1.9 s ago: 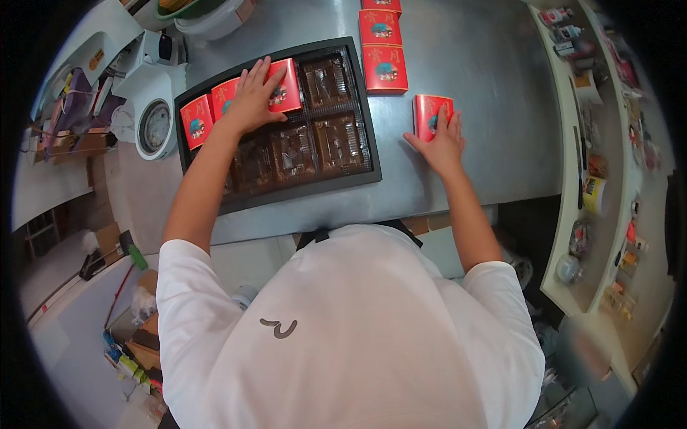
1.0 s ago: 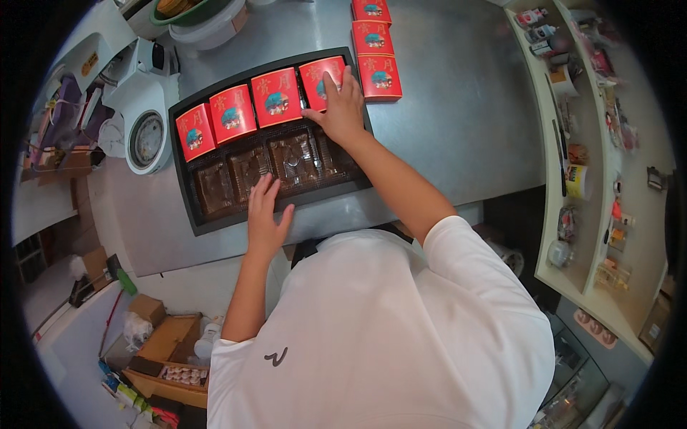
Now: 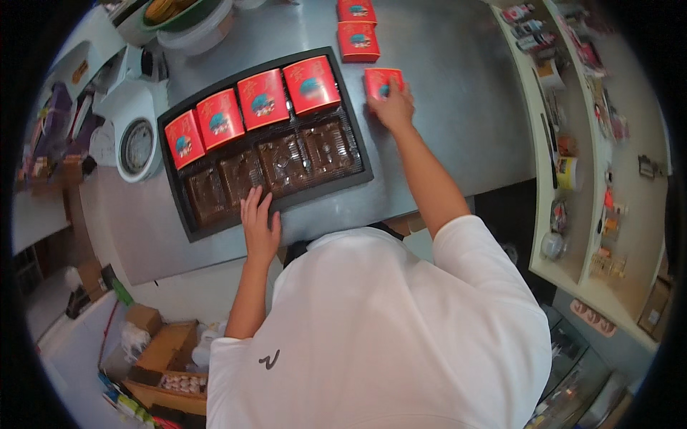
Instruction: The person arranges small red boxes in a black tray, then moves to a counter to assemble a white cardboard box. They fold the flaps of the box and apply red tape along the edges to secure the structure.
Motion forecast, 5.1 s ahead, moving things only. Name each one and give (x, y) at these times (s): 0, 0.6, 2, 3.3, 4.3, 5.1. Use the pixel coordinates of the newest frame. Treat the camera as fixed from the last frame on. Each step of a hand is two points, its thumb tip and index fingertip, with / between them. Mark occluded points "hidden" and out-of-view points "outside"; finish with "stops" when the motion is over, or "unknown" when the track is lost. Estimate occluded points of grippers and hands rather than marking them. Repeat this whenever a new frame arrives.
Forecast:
small red box: (384, 86) (233, 190) (200, 191) stops
small red box: (359, 41) (359, 41) (360, 41) (242, 167) (241, 173) (241, 173)
small red box: (356, 11) (356, 11) (356, 11) (356, 11) (353, 13) (398, 20)
left hand: (277, 213)/(271, 193) (224, 199)/(216, 188) (197, 192)/(175, 179) (225, 238)/(197, 231) (297, 339)/(287, 337) (298, 341)/(296, 340)
right hand: (367, 98)/(393, 79) (248, 220)/(235, 169) (354, 54)/(385, 36) (247, 207)/(256, 158) (336, 31)/(365, 12) (379, 37)/(402, 24)

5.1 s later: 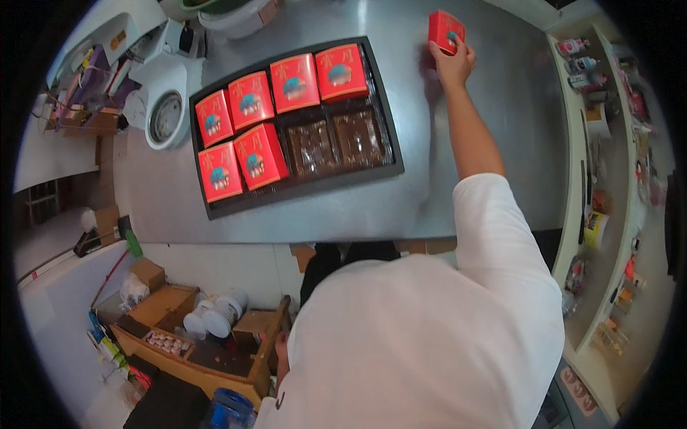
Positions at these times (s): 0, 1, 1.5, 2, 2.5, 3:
small red box: (447, 32) (288, 165) stops
black compartment tray: (294, 123) (298, 117) (283, 135) (260, 141) stops
left hand: (289, 333)/(287, 332) (221, 306)/(223, 304) (188, 299)/(191, 298) (170, 279)/(174, 282) (101, 210)/(104, 206) (114, 207)/(116, 208)
right hand: (425, 47)/(452, 37) (358, 156)/(392, 166) (361, 176)/(366, 183) (192, 215)/(201, 218) (46, 167)/(45, 159) unknown

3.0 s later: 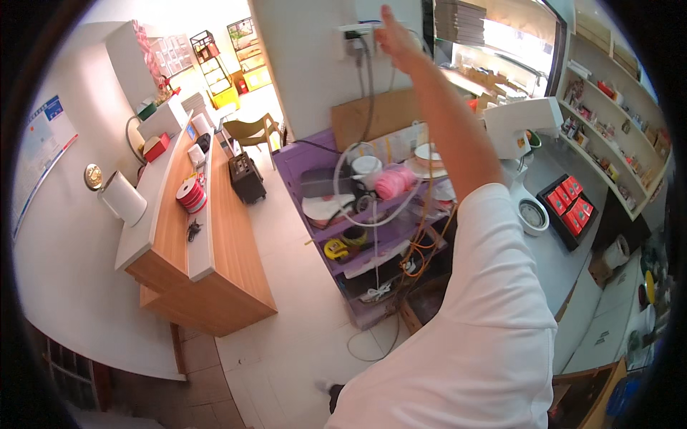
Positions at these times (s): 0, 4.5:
left hand: (323, 419)/(323, 420) (257, 113)/(257, 116)
right hand: (380, 14)/(384, 29) (269, 55)/(267, 55)

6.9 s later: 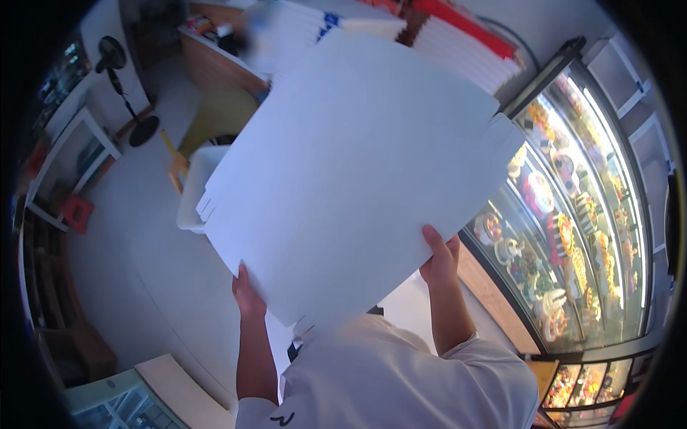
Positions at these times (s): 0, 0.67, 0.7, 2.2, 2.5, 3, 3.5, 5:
flat white cardboard box blanks: (354, 177) (51, 150) (42, 160) hidden hidden (29, 262) stops
black-handled scissors: hidden hidden hidden (24, 216) (24, 216) (24, 216) (24, 216) (39, 184)
left hand: (241, 265)/(241, 257) (77, 281)/(80, 267) (71, 282)/(74, 270) unknown
right hand: (426, 228)/(427, 209) (187, 109)/(175, 101) (169, 108)/(156, 103) (27, 197)/(30, 197) (24, 221)/(25, 224) (31, 237)/(34, 241) (31, 242)/(35, 246) (39, 186)/(40, 180)

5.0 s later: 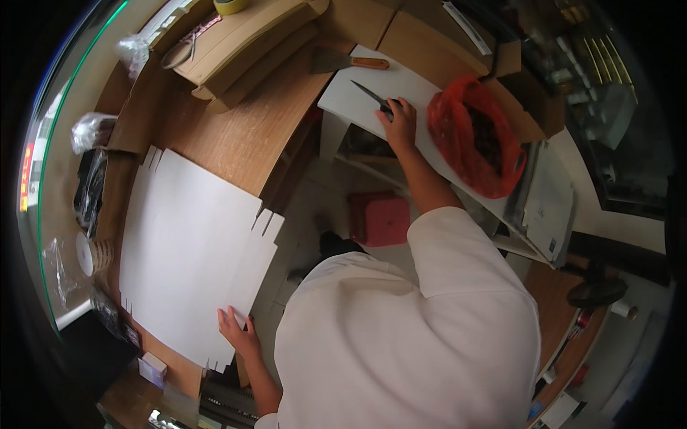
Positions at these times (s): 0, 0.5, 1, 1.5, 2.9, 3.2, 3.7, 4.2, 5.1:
flat white cardboard box blanks: (193, 255) (193, 255) (193, 255) (193, 255) (192, 259) (190, 262) (182, 270) (176, 268) (177, 262)
left hand: (246, 320)/(228, 306) (247, 315)/(231, 304) (245, 316)/(229, 305) (249, 316)/(230, 305) (236, 336)/(240, 326) (235, 335)/(239, 330) (228, 340)/(231, 334) (220, 332)/(225, 326) (220, 333)/(226, 328)
right hand: (377, 113)/(390, 100) (396, 124)/(409, 112) (388, 112)/(398, 104) (399, 104)/(411, 97) (285, 204)/(284, 197) (285, 205)/(284, 197) (269, 213)/(267, 204) (265, 205)/(268, 196) (261, 207)/(264, 200)

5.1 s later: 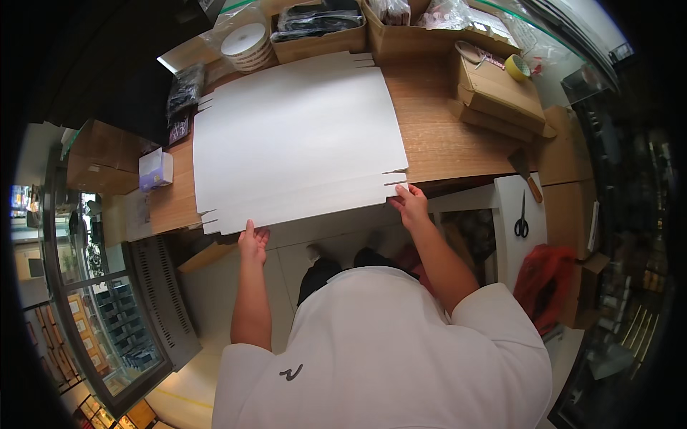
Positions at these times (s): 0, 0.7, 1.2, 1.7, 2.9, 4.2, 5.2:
flat white cardboard box blanks: (297, 139) (295, 140) (293, 153) (296, 152) (293, 156) (293, 157) (294, 143)
left hand: (248, 219)/(254, 221) (257, 213)/(263, 214) (261, 231)/(262, 231) (272, 220)/(270, 204) (277, 222)/(269, 199) (261, 218)/(266, 199) (259, 176)/(261, 161)
right hand: (398, 185)/(401, 184) (406, 181)/(409, 179) (410, 187)/(421, 182) (351, 208)/(349, 194) (349, 209)/(344, 191) (349, 207)/(349, 197) (342, 160)/(355, 147)

